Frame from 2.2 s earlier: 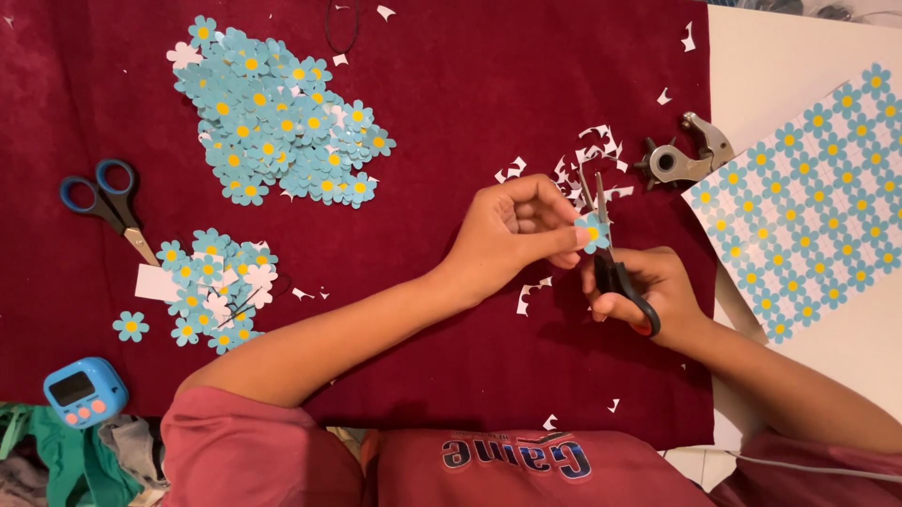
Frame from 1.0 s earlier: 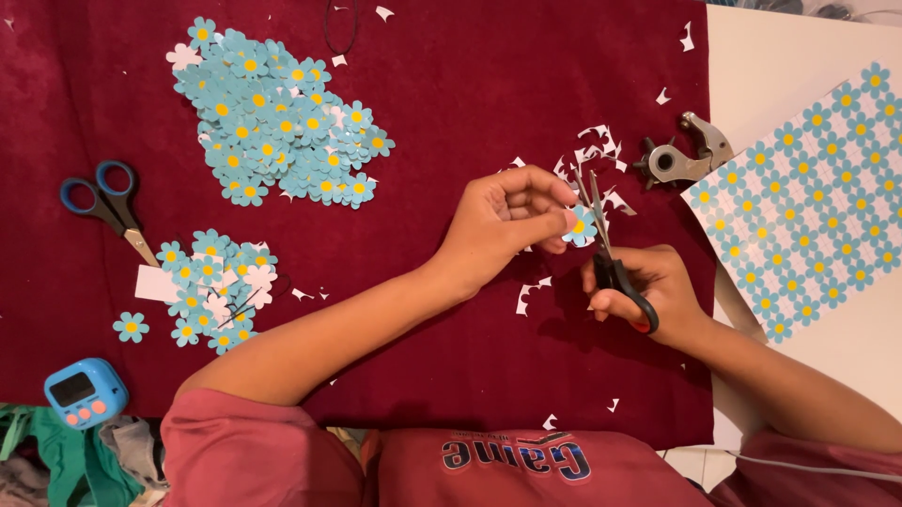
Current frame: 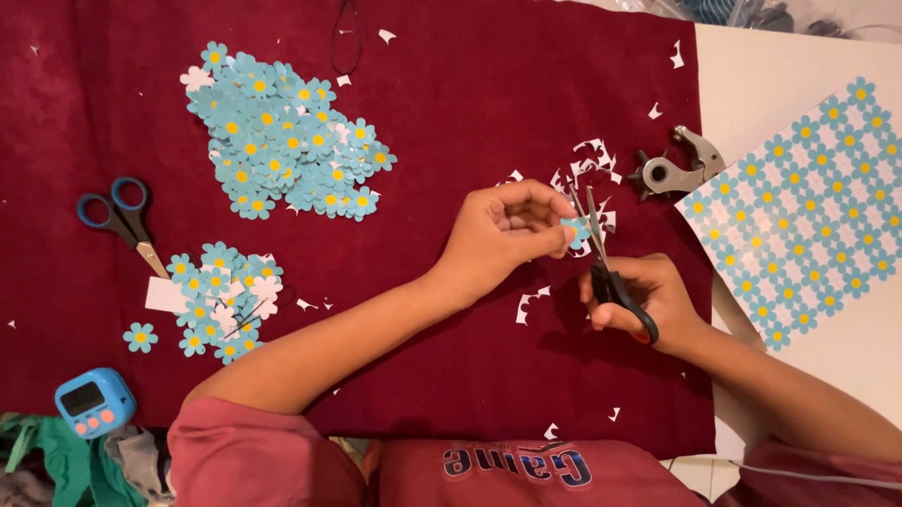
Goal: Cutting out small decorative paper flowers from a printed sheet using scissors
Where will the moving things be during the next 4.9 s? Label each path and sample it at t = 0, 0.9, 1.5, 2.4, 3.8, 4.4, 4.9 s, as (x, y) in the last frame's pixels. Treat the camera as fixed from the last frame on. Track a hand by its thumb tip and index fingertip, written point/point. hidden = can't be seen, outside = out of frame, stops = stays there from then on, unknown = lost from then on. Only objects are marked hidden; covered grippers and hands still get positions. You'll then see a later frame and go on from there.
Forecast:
small blue paper flower: (575, 232) (575, 228) (571, 226) (581, 238) (593, 252) (587, 248) (578, 242)
left hand: (570, 235)/(572, 210) (565, 228)/(560, 195) (564, 214)/(515, 154) (567, 231)/(553, 196) (577, 255)/(580, 249) (576, 252)/(576, 227) (565, 240)/(572, 215)

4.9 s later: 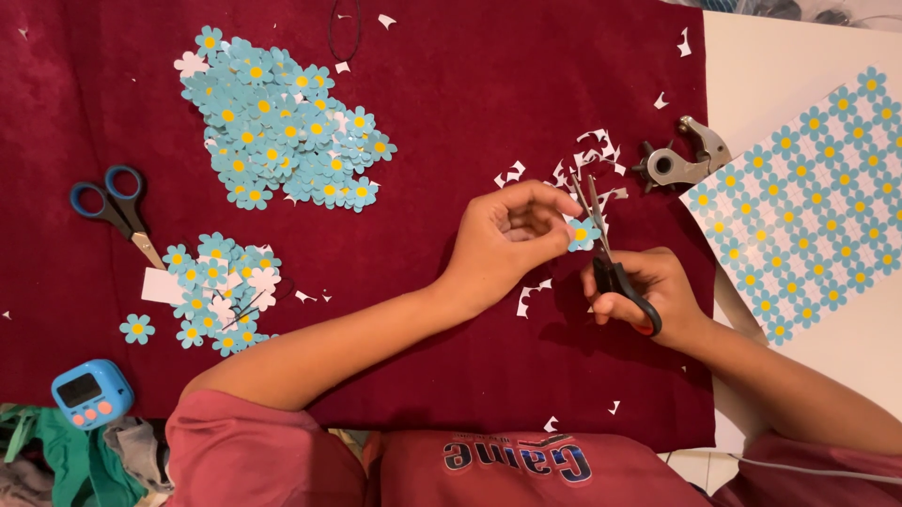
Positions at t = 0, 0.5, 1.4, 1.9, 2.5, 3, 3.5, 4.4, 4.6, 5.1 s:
black scissors with red-lined handles: (606, 259) (608, 258) (596, 259) (595, 260) (693, 222) (804, 178) (755, 145) (596, 245) (598, 240) (604, 237)
small blue paper flower: (581, 234) (567, 210) (423, 338) (423, 338) (423, 338) (423, 338) (423, 338) (588, 187) (586, 199) (585, 203)
left hand: (568, 232)/(576, 207) (559, 204)/(553, 189) (640, 493)/(697, 505) (591, 339)/(590, 346) (652, 292)/(620, 311) (711, 215)/(660, 182) (491, 326)/(487, 292) (583, 191)/(580, 174) (578, 201)/(579, 177) (581, 209)/(573, 189)
right hand: (584, 307)/(584, 298) (583, 303)/(585, 294) (577, 295)/(580, 293) (573, 294)/(575, 292) (664, 244)/(643, 246) (767, 172)/(749, 180) (720, 139)/(716, 158) (578, 294)/(565, 270) (586, 294)/(568, 261) (586, 287)/(573, 259)

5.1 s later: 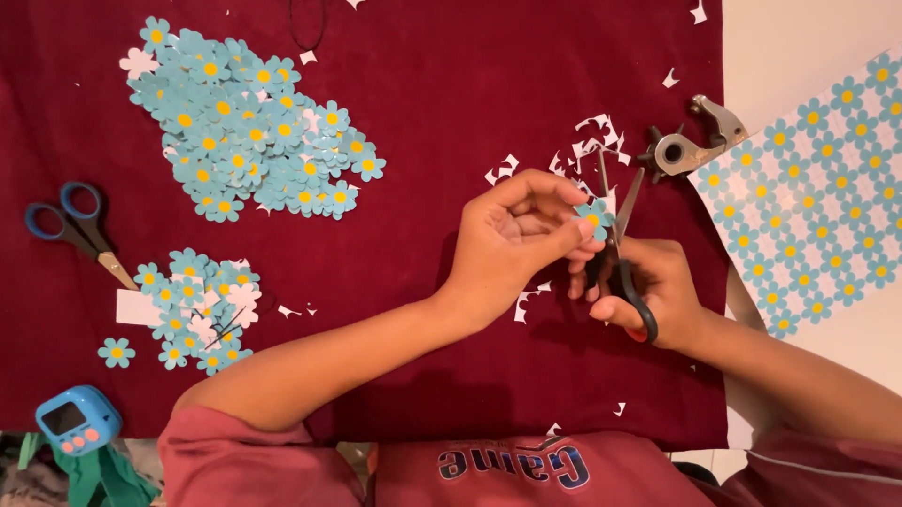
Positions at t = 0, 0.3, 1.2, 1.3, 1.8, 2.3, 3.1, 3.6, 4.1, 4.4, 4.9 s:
black scissors with red-lined handles: (615, 251) (614, 250) (610, 256) (610, 256) (605, 259) (608, 257) (606, 269) (609, 272) (609, 262) stops
small blue paper flower: (593, 220) (591, 219) (585, 208) (584, 209) (579, 209) (585, 215) (593, 238) (594, 246) (592, 235) (589, 232) (579, 225)
left hand: (588, 229)/(579, 206) (589, 227)/(579, 205) (576, 208)/(565, 190) (575, 205)/(564, 186) (572, 201)/(556, 182) (581, 221)/(572, 205) (592, 244)/(569, 233) (594, 252)/(573, 245) (590, 242)/(581, 225) (585, 231)/(584, 216) (578, 217)/(563, 192)
right hand: (595, 311)/(580, 272) (591, 305)/(583, 273) (589, 302)/(585, 283) (587, 304)/(585, 284) (582, 308)/(588, 290) (588, 309)/(584, 286) (586, 316)/(573, 291) (591, 322)/(582, 294) stops

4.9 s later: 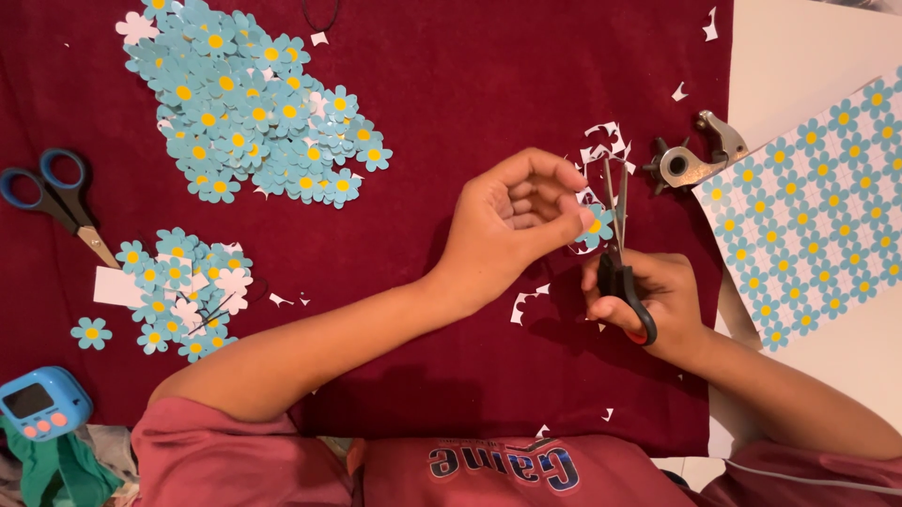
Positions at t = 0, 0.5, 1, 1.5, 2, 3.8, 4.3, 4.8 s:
black scissors with red-lined handles: (616, 262) (612, 264) (607, 263) (603, 262) (831, 169) (722, 156) (704, 171) (635, 313)
small blue paper flower: (595, 225) (581, 214) (582, 215) (470, 194) (378, 188) stops
flower-printed paper sheet: (809, 211) (809, 211) (809, 211) (809, 211) (809, 211) (802, 238) (803, 235) (709, 267)
pile of white paper scraps: (600, 159) (600, 159) (600, 159) (600, 159) (585, 198) hidden (596, 99) (596, 99)
left hand: (592, 218)/(579, 191) (587, 196)/(563, 168) (566, 174)/(552, 154) (474, 200)/(476, 186) (549, 375)/(611, 268) unknown
right hand: (589, 305)/(588, 291) (585, 307)/(587, 297) (581, 312)/(581, 293) (573, 308)/(576, 292) (762, 182)/(748, 188) (673, 214)/(729, 139) (714, 221)/(711, 157) (591, 351)/(588, 305)

